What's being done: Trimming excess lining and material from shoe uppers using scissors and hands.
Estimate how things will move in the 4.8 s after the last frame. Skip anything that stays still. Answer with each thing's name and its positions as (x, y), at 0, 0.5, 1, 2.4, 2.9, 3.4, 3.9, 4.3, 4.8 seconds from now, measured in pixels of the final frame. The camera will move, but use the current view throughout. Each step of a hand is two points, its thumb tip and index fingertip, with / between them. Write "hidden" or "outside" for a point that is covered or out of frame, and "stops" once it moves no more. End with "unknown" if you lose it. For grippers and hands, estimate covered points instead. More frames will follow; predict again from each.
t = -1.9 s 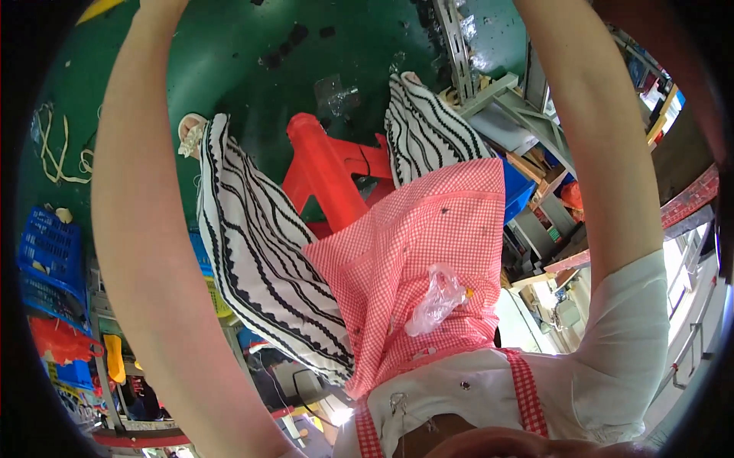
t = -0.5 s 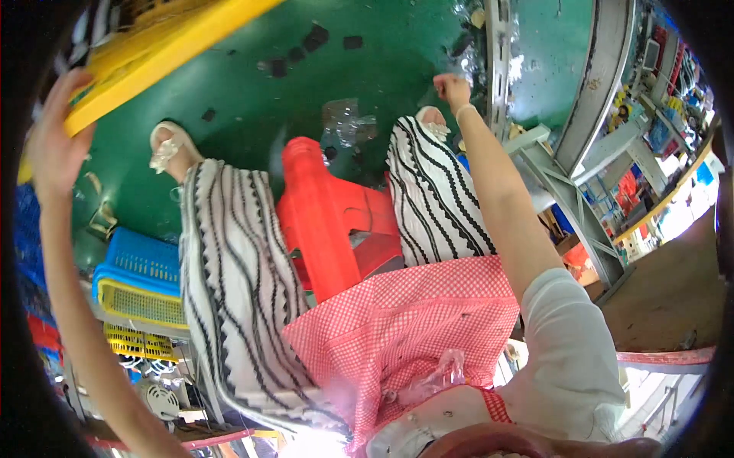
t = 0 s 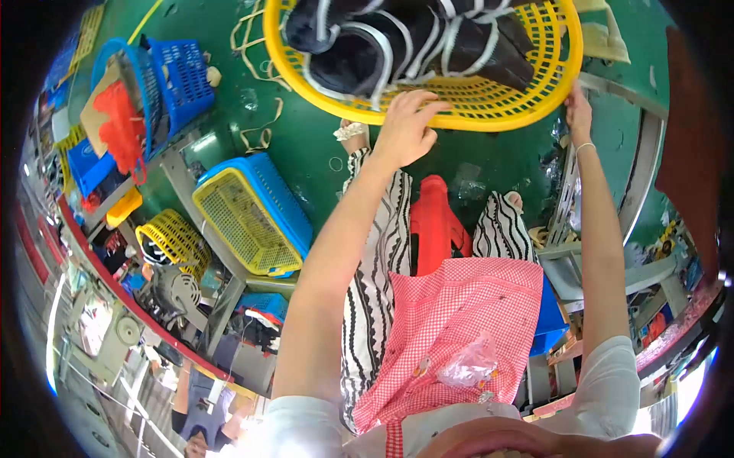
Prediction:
yellow basket of shoe uppers: (422, 46) (402, 61) (165, 326) (145, 339) (168, 399) stops
clear plastic bag: (468, 362) (468, 362) (468, 362) (468, 362) (468, 362) (468, 362) (468, 362) (468, 362) (472, 398)
left hand: (419, 124)/(428, 102) (322, 117)/(316, 108) (266, 305)/(265, 296) (204, 429)/(192, 416) (248, 294)/(255, 285) (284, 264)/(298, 250) (511, 302)/(520, 286) (555, 405)/(554, 390) (495, 416)/(477, 409)
right hand: (574, 87)/(559, 95) (554, 138)/(554, 136) (689, 150)/(673, 123) (148, 413)/(159, 392) (440, 278)/(455, 255) (555, 345)/(550, 341) (580, 358)/(581, 357) (447, 369)/(442, 363) (473, 445)/(480, 423)

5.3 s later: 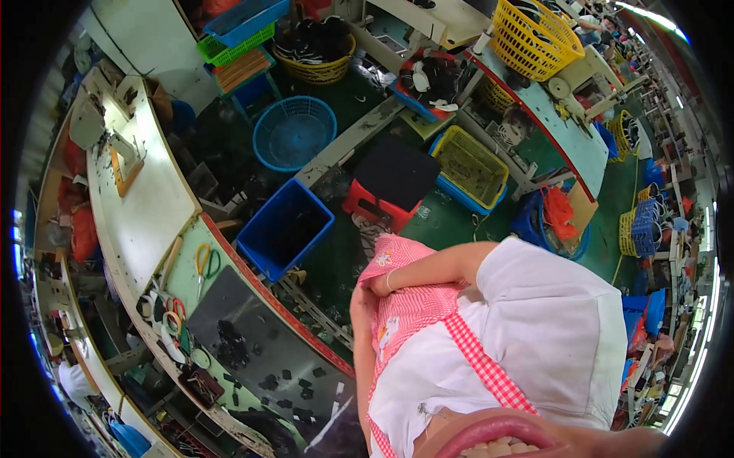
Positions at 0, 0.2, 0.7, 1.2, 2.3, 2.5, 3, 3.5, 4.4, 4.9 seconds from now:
round blue basket: (295, 133) (295, 133) (295, 133) (309, 168) (296, 190) (290, 223) (275, 235) stops
black fabric scraps: (287, 387) (287, 387) (287, 387) (287, 387) (287, 387) (287, 387) (287, 387) (287, 387) (287, 387) (314, 377)
left hand: (361, 293)/(368, 286) (371, 287)/(372, 282) (340, 255)/(351, 255) (330, 277)/(333, 278) (340, 272)/(339, 267) (324, 288)/(331, 285) (355, 335)/(352, 328) (331, 353)/(310, 356) (288, 405)/(277, 417) (306, 378)/(291, 393)
right hand: (363, 302)/(358, 300) (385, 297)/(382, 297) (341, 202)/(342, 206) (333, 157)/(342, 152) (358, 175)/(359, 175) (349, 200)/(349, 201) (405, 228)/(404, 224) (397, 202)/(388, 197) (322, 283)/(321, 278) (321, 352)/(312, 369)

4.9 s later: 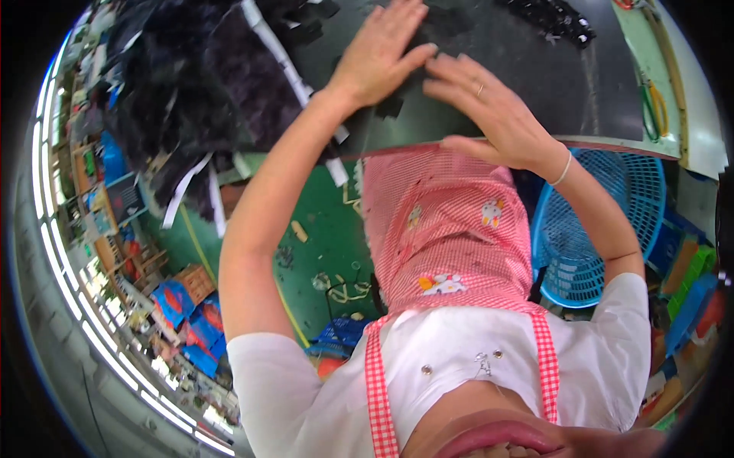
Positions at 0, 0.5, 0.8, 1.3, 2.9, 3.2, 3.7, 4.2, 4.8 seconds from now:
stack of black shoe uppers with white zippers: (252, 74) (252, 74) (253, 66) (330, 22) outside outside outside (432, 220) (433, 264)
black fabric scraps: (413, 63) (419, 214) (414, 191) (414, 191) (414, 191) (414, 191) (414, 191) hidden hidden
left hand: (430, 57)/(427, 11) (212, 66)/(205, 75) (234, 48)/(226, 73) (279, 38)/(276, 45) (196, 12)/(163, 27) (188, 11)/(195, 10) (206, 31)/outside (432, 291)/(433, 268) (384, 240)/(377, 228)
right hand: (456, 141)/(443, 93) (379, 195)/(359, 169) (359, 68)/(350, 64) outside outside outside outside (471, 220)/(440, 175) (411, 258)/(423, 233)

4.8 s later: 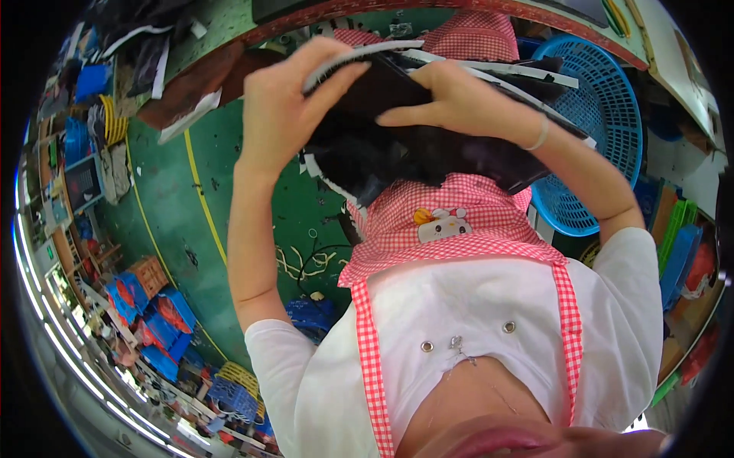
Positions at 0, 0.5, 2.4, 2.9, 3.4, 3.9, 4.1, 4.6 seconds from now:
stack of black shoe uppers with white zippers: (424, 132) (439, 116) (451, 121) (439, 113) (434, 118) (463, 117) (467, 121) (430, 111)
small black zipper slider: hidden hidden outside (440, 47) (409, 70) hidden hidden hidden
left hand: (361, 78)/(353, 63) (381, 72)/(401, 46) (412, 100)/(413, 94) (404, 76)/(404, 76) (400, 74)/(398, 75) (376, 77)/(375, 78) (376, 79)/(375, 78) (384, 91)/(381, 88)
right hand: (394, 126)/(405, 108) (399, 115)/(406, 137) outside (455, 43)/(440, 35) (424, 75)/(420, 51) (537, 164)/(543, 187) (548, 143)/(555, 153) (438, 99)/(442, 55)

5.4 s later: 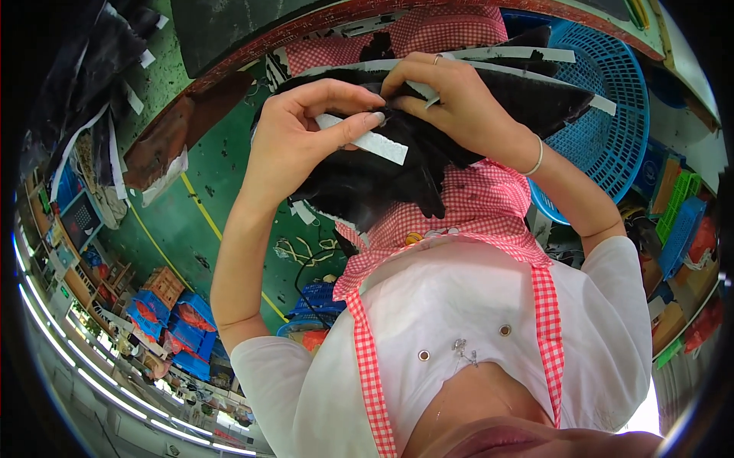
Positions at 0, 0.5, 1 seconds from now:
right hand: (401, 103)/(391, 84) (414, 126)/(417, 84) (415, 131)/(417, 87)

